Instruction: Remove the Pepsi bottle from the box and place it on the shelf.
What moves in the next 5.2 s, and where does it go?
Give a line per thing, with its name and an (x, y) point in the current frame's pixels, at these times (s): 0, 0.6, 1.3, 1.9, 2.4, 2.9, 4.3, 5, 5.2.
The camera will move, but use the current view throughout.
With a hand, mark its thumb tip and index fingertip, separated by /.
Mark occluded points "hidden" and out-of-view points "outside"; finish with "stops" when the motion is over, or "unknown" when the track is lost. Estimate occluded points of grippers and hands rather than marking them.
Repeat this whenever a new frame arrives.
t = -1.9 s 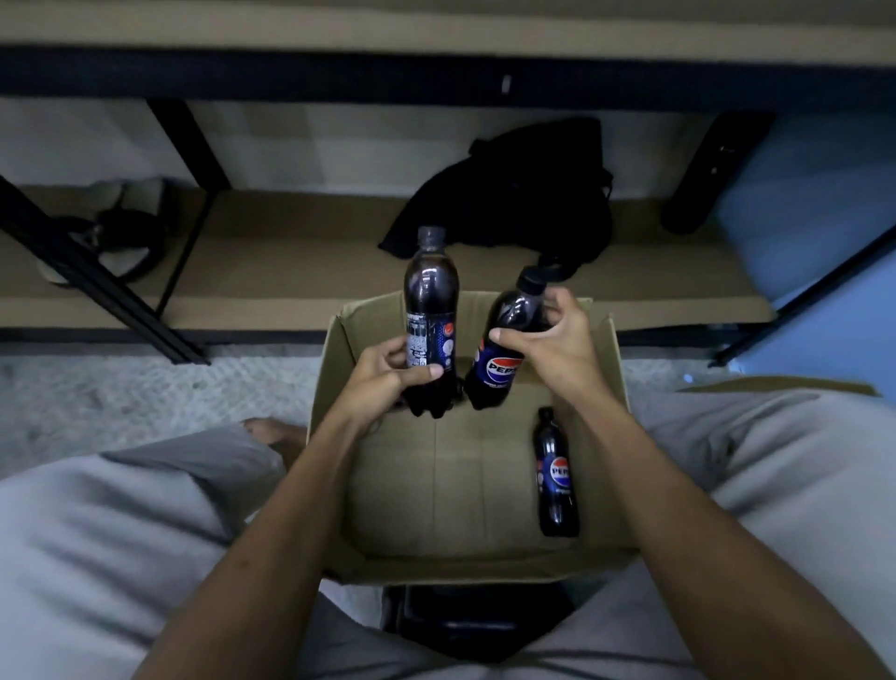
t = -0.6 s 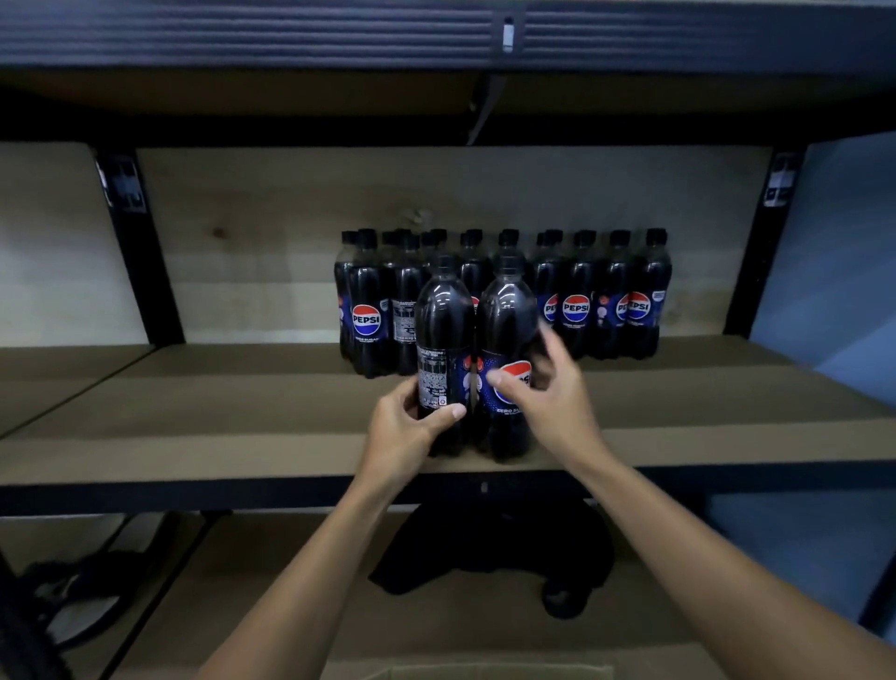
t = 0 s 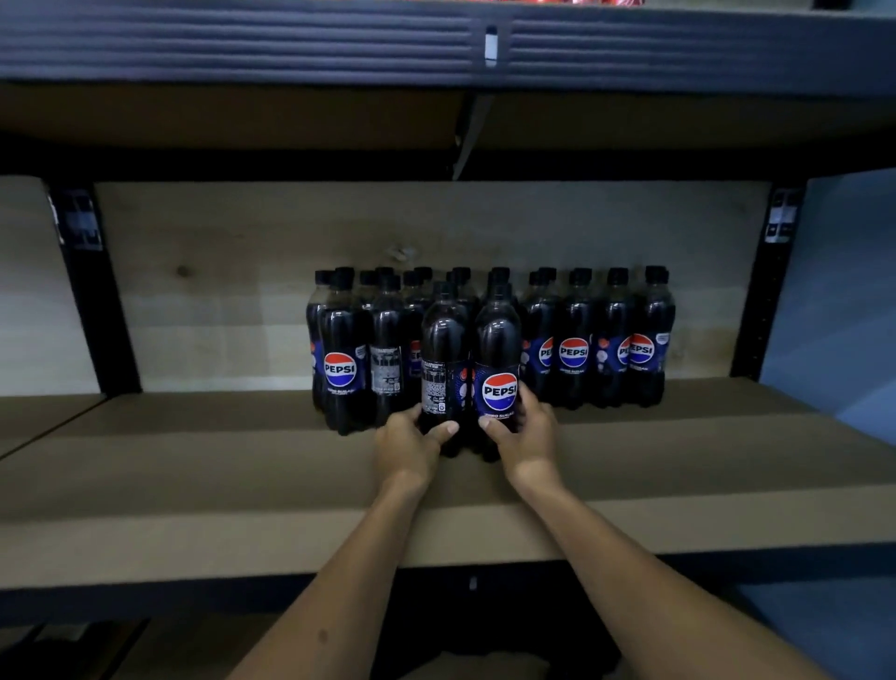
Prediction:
Pepsi bottle: (498, 367) (485, 355) stops
Pepsi bottle: outside outside outside outside outside outside outside (535, 407) (538, 380)
Pepsi bottle: outside outside outside outside outside outside outside (634, 419) (614, 388)
left hand: (457, 422)/(432, 410) (444, 408)/(427, 411) (448, 532)/(440, 537) outside outside outside outside (546, 470)/(528, 426) (551, 439)/(534, 406)
right hand: (474, 418)/(508, 382) (486, 417)/(497, 405) (504, 523)/(497, 521) outside outside outside outside/(585, 629) (579, 402)/(607, 365) (575, 392)/(596, 357)

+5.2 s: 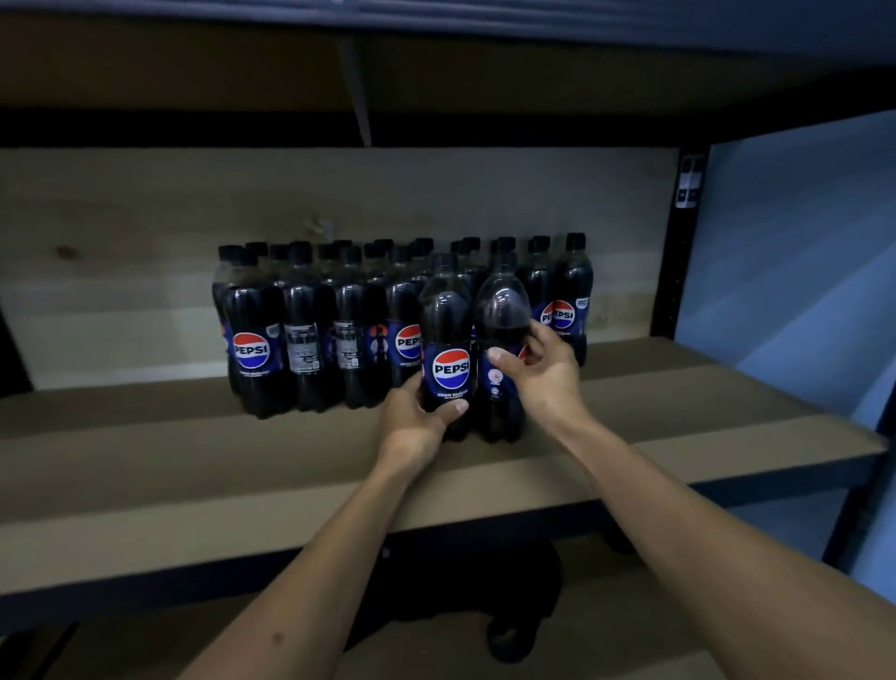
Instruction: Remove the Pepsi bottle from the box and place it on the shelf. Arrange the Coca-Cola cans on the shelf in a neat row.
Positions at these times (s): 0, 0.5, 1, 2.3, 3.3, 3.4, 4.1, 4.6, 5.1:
Pepsi bottle: (448, 348) (452, 324) (451, 322) hidden hidden hidden hidden hidden hidden
Pepsi bottle: (503, 348) (497, 319) (494, 317) hidden hidden hidden hidden hidden hidden
left hand: (468, 405)/(452, 374) (468, 380)/(429, 365) (444, 397)/(443, 374) outside unknown
right hand: (488, 357)/(509, 322) (482, 371)/(511, 339) (498, 390)/(503, 376) outside outside outside outside outside outside

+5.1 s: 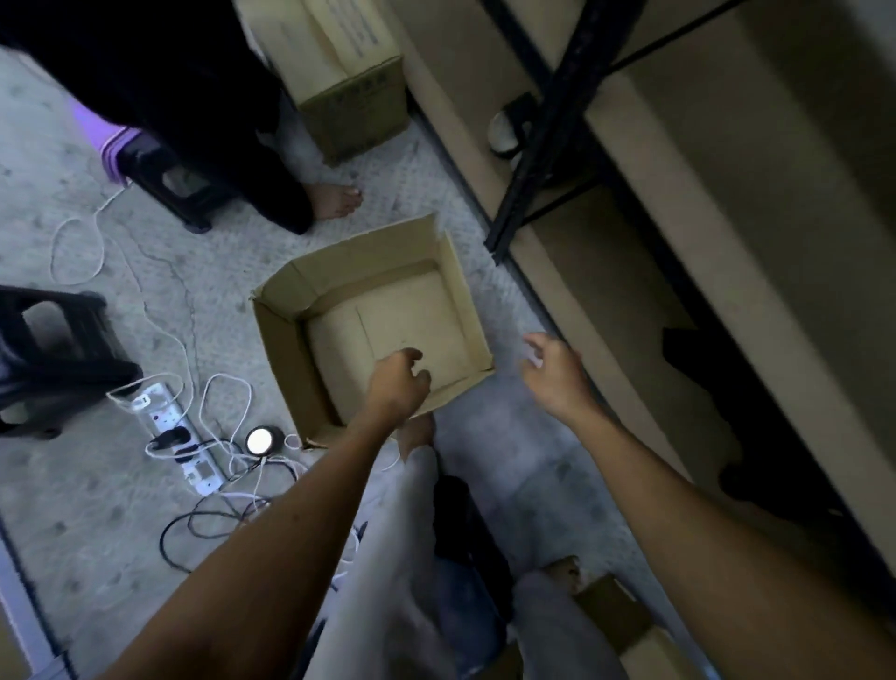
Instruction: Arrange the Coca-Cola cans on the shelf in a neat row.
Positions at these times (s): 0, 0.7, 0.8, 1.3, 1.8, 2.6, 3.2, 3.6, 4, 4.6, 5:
left hand: (423, 373)/(418, 357) outside unknown
right hand: (523, 362)/(524, 336) outside unknown

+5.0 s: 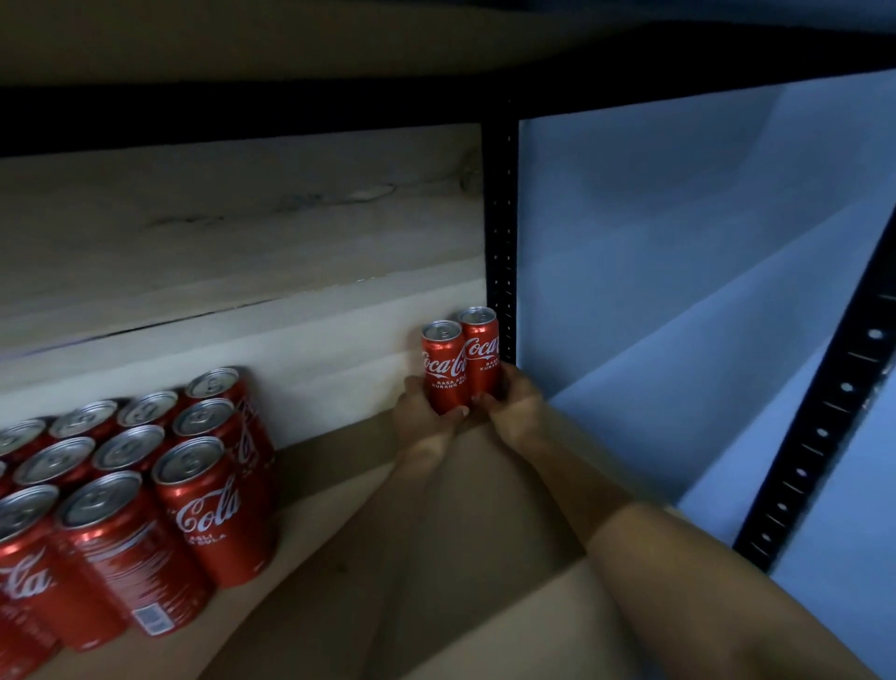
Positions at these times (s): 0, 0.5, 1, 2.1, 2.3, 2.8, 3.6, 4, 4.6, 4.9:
red Coca-Cola can: (133, 554) (133, 554) (133, 554) (133, 554) (133, 554) (119, 566) (152, 553) (160, 567) stops
red Coca-Cola can: (214, 510) (214, 510) (214, 510) (214, 510) (214, 510) (221, 506) (240, 509) (249, 525) (240, 537) (247, 534)
left hand: (471, 410)/(432, 388) (464, 396)/(424, 379) (452, 404)/(434, 395) (356, 510)/(367, 492) (277, 576)/(293, 560) (160, 644)/(127, 599) (187, 591)/(146, 564) (216, 607)/(168, 550) (212, 616)/(163, 554) (212, 619)/(160, 559)
right hand: (477, 398)/(485, 367) (474, 398)/(486, 375) (475, 390)/(489, 365) (427, 468)/(426, 456) (345, 524)/(340, 512) (214, 572)/(283, 488) (250, 559)/(280, 504) (256, 585)/(282, 518) (225, 612)/(277, 523) (246, 602)/(279, 506)

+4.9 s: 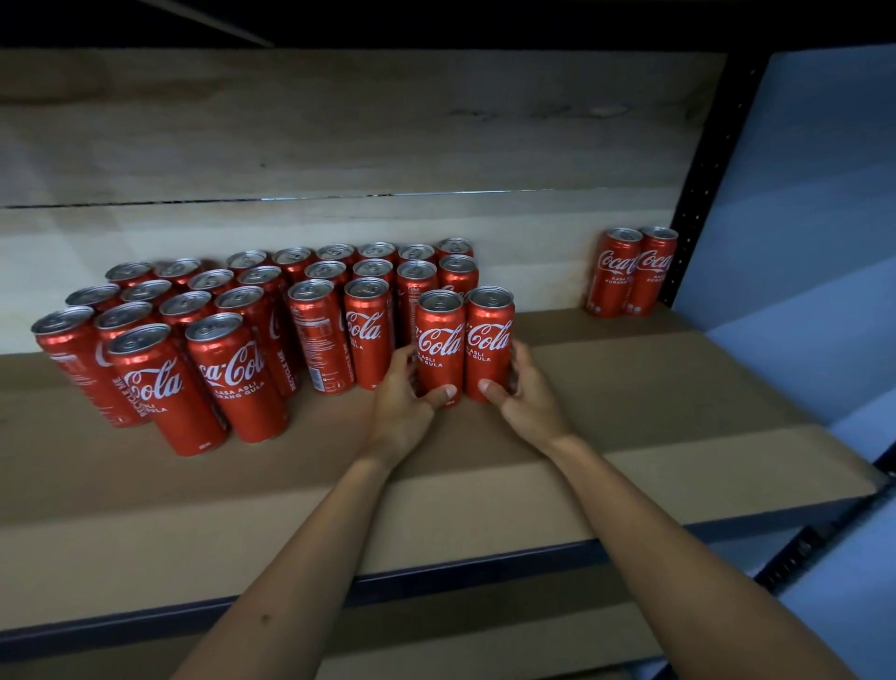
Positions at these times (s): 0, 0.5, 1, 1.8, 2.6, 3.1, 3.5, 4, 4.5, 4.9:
red Coca-Cola can: (440, 346) (439, 349) (438, 348) (438, 349) (462, 347) (576, 325) (606, 310) (607, 303) stops
red Coca-Cola can: (489, 344) (489, 342) (487, 344) (488, 345) (510, 341) (619, 323) (648, 310) stops
left hand: (455, 391)/(427, 347) (459, 390)/(421, 352) (456, 394)/(428, 353) (447, 393)/(429, 355) (476, 387)/(452, 351) (583, 368)/(560, 337) (616, 350)/(588, 325) (615, 340)/(583, 323) stops
right hand: (475, 388)/(498, 338) (493, 390)/(500, 344) (492, 390)/(499, 345) (477, 383)/(495, 339) (496, 380)/(515, 337) (602, 360)/(620, 321) (630, 344)/(647, 312) (633, 339)/(653, 304) stops

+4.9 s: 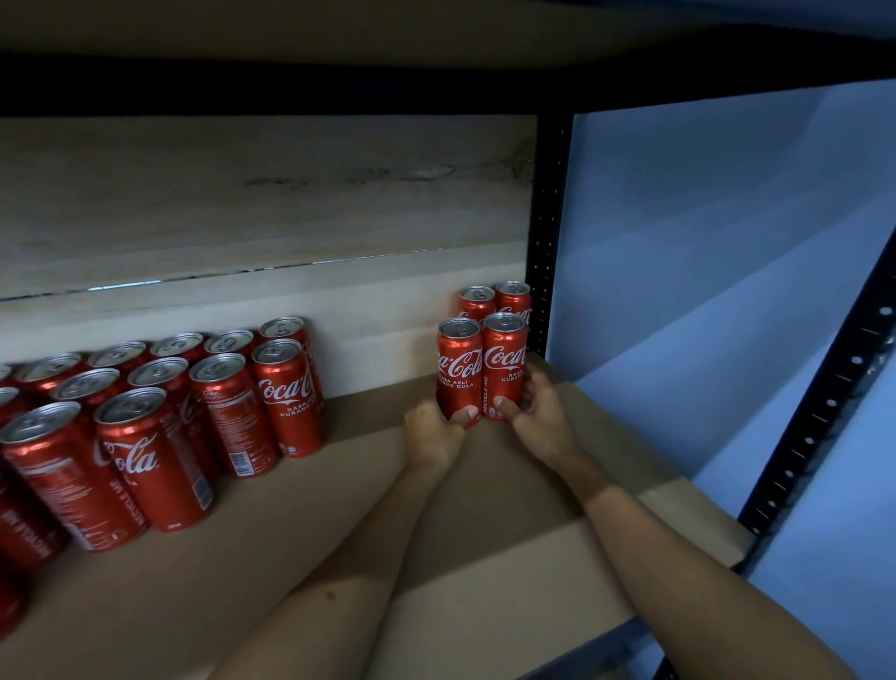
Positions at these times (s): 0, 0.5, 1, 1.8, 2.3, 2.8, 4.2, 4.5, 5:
red Coca-Cola can: (73, 477) (73, 477) (73, 477) (92, 469) (109, 481) (106, 490) (126, 488) (119, 488) (149, 485)
red Coca-Cola can: (154, 460) (154, 460) (154, 460) (164, 452) (177, 468) (184, 474) (203, 470) (202, 469) (224, 465)
left hand: (475, 407)/(449, 397) (420, 441)/(400, 414) (225, 514)/(236, 491) (138, 510)/(65, 494) (137, 530)/(90, 510) (132, 549)/(107, 479) (153, 543)/(111, 491) (146, 544)/(103, 494) (176, 541)/(138, 488)
right hand: (494, 402)/(512, 358) (487, 419)/(511, 399) (298, 500)/(312, 478) (149, 518)/(191, 461) (172, 533)/(202, 471) (164, 535)/(217, 459) (206, 524)/(237, 455) (202, 520)/(236, 456) (213, 516)/(257, 452)

